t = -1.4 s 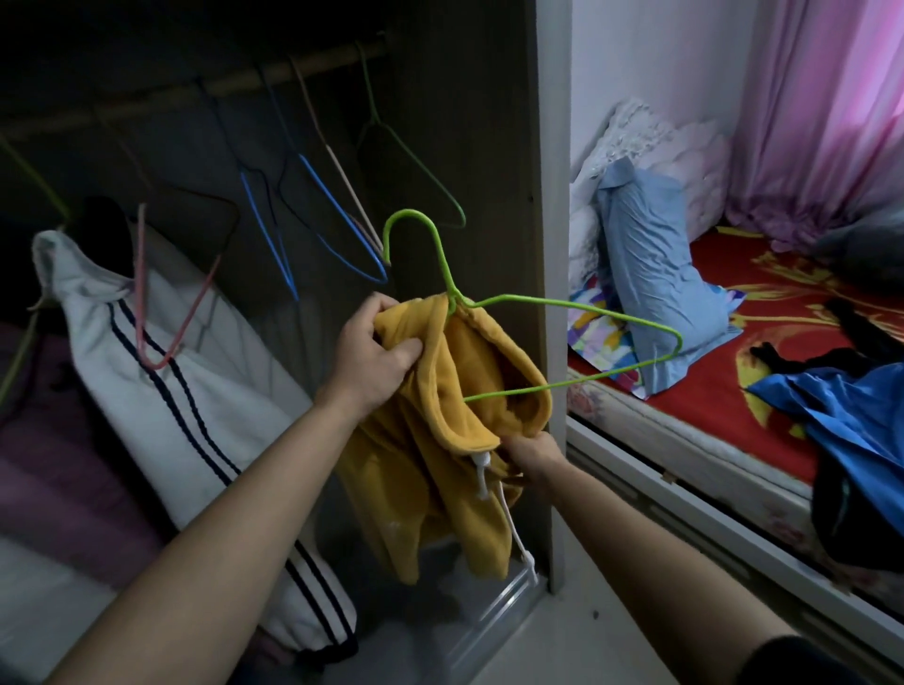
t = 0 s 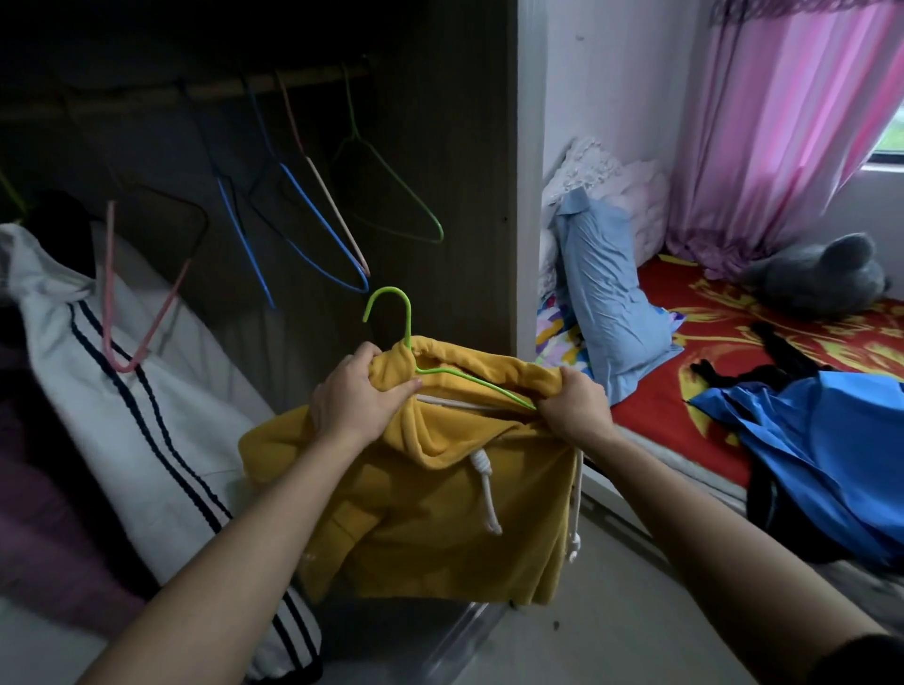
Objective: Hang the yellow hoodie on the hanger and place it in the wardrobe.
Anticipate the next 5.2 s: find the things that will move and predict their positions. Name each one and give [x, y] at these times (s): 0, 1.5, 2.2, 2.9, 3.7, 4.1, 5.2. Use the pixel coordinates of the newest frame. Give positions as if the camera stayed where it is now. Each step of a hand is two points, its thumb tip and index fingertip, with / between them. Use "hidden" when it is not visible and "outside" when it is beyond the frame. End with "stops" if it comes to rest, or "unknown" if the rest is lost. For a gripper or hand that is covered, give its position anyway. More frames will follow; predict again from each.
yellow hoodie: [438, 480] [423, 467] [424, 502] [430, 512] [402, 502] [371, 484] [315, 426]
lime green hanger: [412, 364] [422, 370] [432, 367] [420, 382] [392, 374] [311, 335] [253, 262]
left hand: [424, 376]/[385, 366] [391, 371]/[384, 358] [304, 372]/[293, 349] [346, 374]/[330, 408] [312, 372]/[308, 393] [235, 333]/[227, 368] [12, 173]/[32, 188]
right hand: [539, 389]/[546, 390] [447, 370]/[442, 349] [453, 374]/[444, 368] [443, 386]/[442, 388] [433, 392]/[437, 396] [350, 348]/[339, 361] [264, 275]/[276, 284]

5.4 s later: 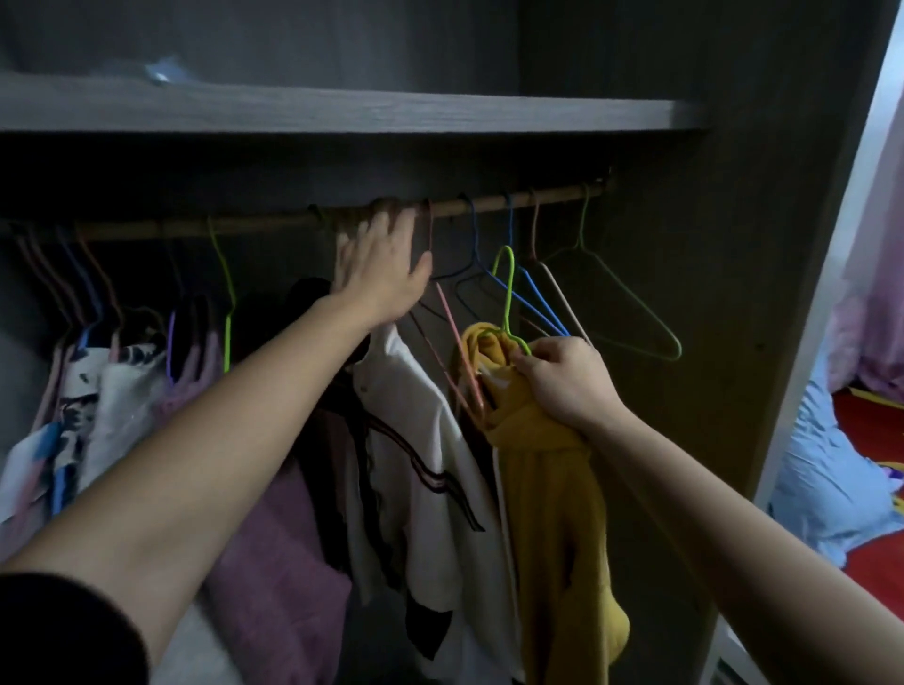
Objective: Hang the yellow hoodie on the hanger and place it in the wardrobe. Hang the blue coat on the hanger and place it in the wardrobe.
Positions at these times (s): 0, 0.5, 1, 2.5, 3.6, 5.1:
yellow hoodie: [551, 508] [503, 415] [479, 426] hidden hidden hidden
lime green hanger: [507, 332] [455, 245] [450, 272] hidden hidden hidden
left hand: [427, 249]/[408, 208] [370, 278]/[380, 204] [377, 270]/[372, 215] unknown
right hand: [514, 347]/[515, 360] [470, 260]/[473, 267] [470, 305]/[478, 312] unknown

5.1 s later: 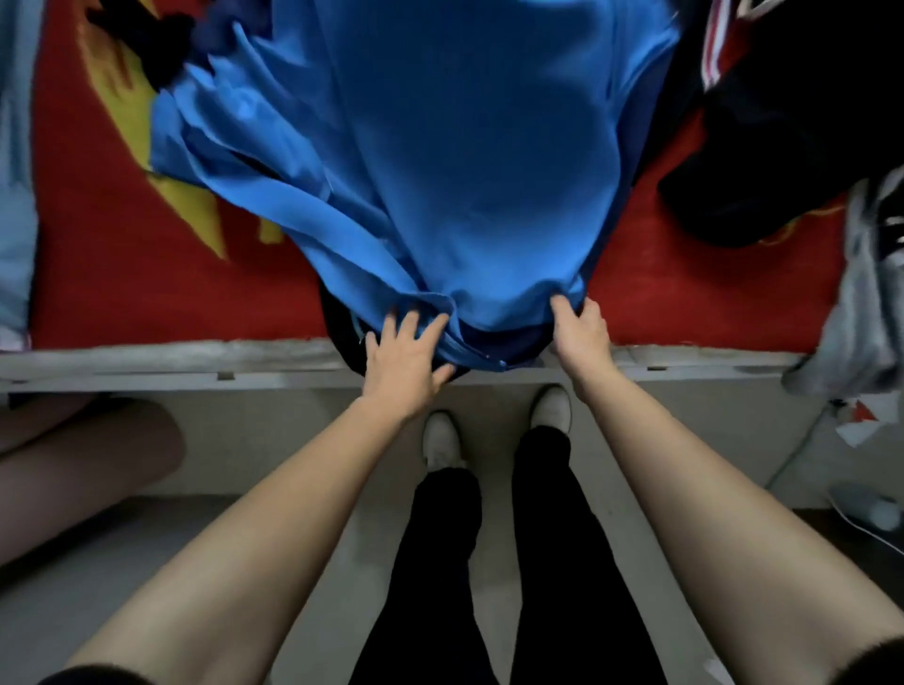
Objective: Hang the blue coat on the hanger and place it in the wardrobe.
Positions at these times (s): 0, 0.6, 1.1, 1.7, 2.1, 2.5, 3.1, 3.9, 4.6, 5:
blue coat with striped collar: [452, 169] [429, 102] outside outside hidden outside hidden outside hidden hidden
left hand: [451, 365]/[441, 311] [397, 277]/[386, 280] outside/[34, 75] outside unknown
right hand: [549, 292]/[569, 298] [605, 158]/[568, 175] [801, 52]/outside unknown

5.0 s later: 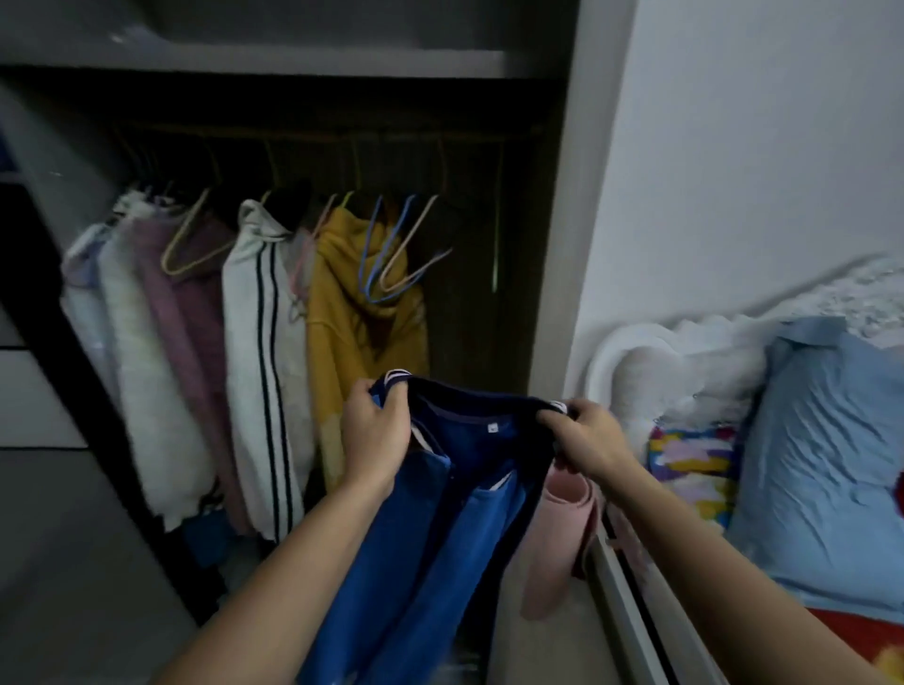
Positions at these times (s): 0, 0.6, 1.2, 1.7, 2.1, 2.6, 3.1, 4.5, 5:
blue coat with striped collar: [431, 537] [324, 413] [309, 392] [253, 409] [250, 454] [281, 515] [323, 536] [307, 569] [298, 557]
pale green hanger: [497, 219] [497, 219] [471, 178] [450, 159] [430, 322] [382, 570] [386, 636] [489, 478] [529, 403]
left hand: [397, 377]/[398, 386] [316, 304]/[318, 305] [326, 319]/[324, 314] [292, 326]/[291, 323] [315, 340]/[319, 335] [337, 411]/[340, 385] [367, 405]/[369, 402] [396, 453]/[399, 452] [411, 386]/[399, 395]
right hand: [542, 413]/[545, 428] [455, 238]/[487, 210] [475, 204]/[473, 212] [440, 198]/[454, 196] [401, 403]/[394, 417] [345, 512]/[346, 516] [357, 583]/[339, 598] [461, 451]/[439, 502] [423, 605]/[480, 610]

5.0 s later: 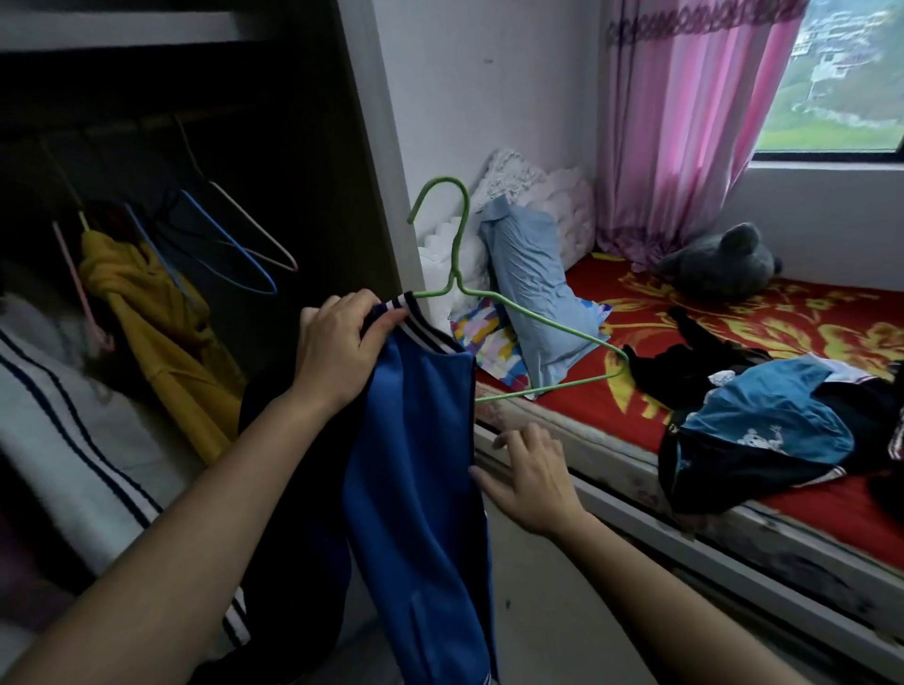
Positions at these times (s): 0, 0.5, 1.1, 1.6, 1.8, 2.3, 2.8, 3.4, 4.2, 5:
blue coat with striped collar: [395, 494] [394, 511] [443, 507] [460, 509] [458, 505] [448, 491] [448, 468] [461, 459] [370, 434] [372, 333]
pale green hanger: [456, 287] [412, 308] [426, 385] [429, 349] [463, 349] [426, 325] [395, 290] [424, 234] [317, 219] [296, 191]
left hand: [397, 307]/[378, 330] [355, 328]/[359, 320] [380, 398]/[383, 388] [396, 374]/[396, 373] [424, 372]/[425, 365] [394, 345]/[385, 342] [362, 323]/[361, 316] [359, 284]/[361, 279] [277, 264]/[280, 263] [288, 238]/[294, 233]
right hand: [475, 465]/[499, 444] [519, 468]/[521, 465] [564, 326]/[559, 327] [528, 387]/[544, 387] [526, 395]/[534, 403] [524, 368]/[526, 341] [514, 305]/[526, 301] [515, 255]/[527, 253] [372, 229]/[407, 235] [333, 197]/[359, 208]

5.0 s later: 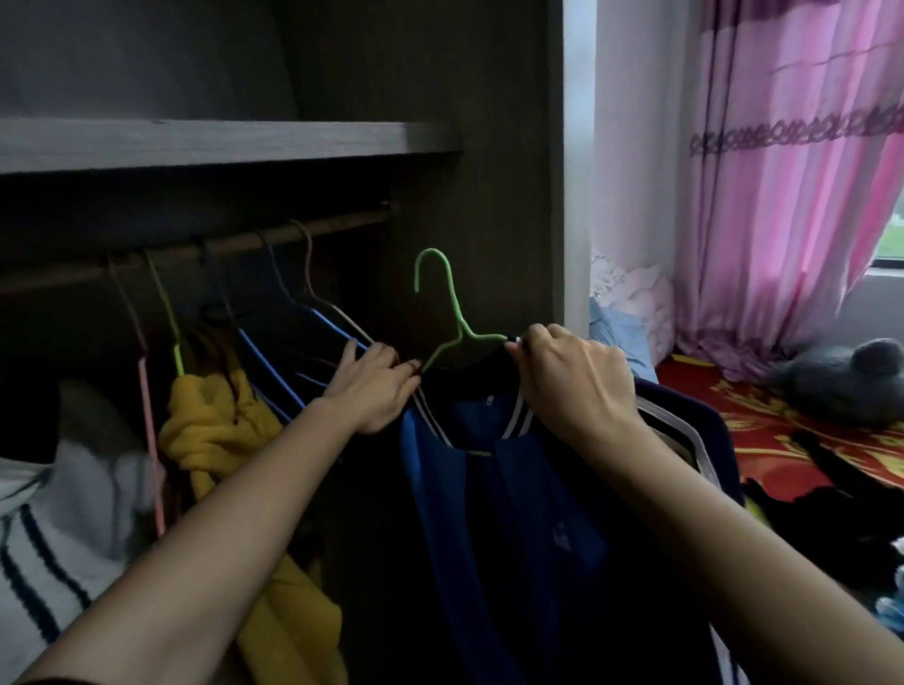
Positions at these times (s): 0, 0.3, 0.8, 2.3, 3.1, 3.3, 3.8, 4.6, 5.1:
blue coat with striped collar: [544, 537] [531, 526] [526, 529] [479, 474] [448, 452] [451, 466] [436, 476] stops
pale green hanger: [463, 335] [470, 331] [446, 328] [407, 289] [379, 251] [383, 275] stops
pale pink hanger: [336, 318] [336, 318] [336, 318] [326, 324] [270, 335] [289, 369] [312, 342] [258, 372] [205, 433]
blue hanger: [314, 332] [308, 344] [267, 370] [290, 366] [261, 387] [271, 382] [291, 368] [161, 455] [164, 444]
blue hanger: [261, 364] [261, 364] [261, 364] [255, 382] [245, 394] [255, 386] [278, 369] [135, 467] [142, 446]
left hand: [416, 375]/[417, 363] [403, 375]/[394, 375] [329, 399]/[319, 382] [301, 269]/[305, 243] [241, 310]/[253, 285] [242, 300]/[246, 265] [272, 294]/[286, 278] [188, 359]/[172, 373] [335, 354]/[339, 367]
right hand: [508, 341]/[534, 353] [513, 341]/[539, 354] [487, 326]/[514, 338] [446, 285]/[466, 297] [422, 260]/[417, 266] [419, 301]/[414, 305] [337, 338]/[342, 348] [286, 365]/[271, 386] [478, 401]/[476, 396]

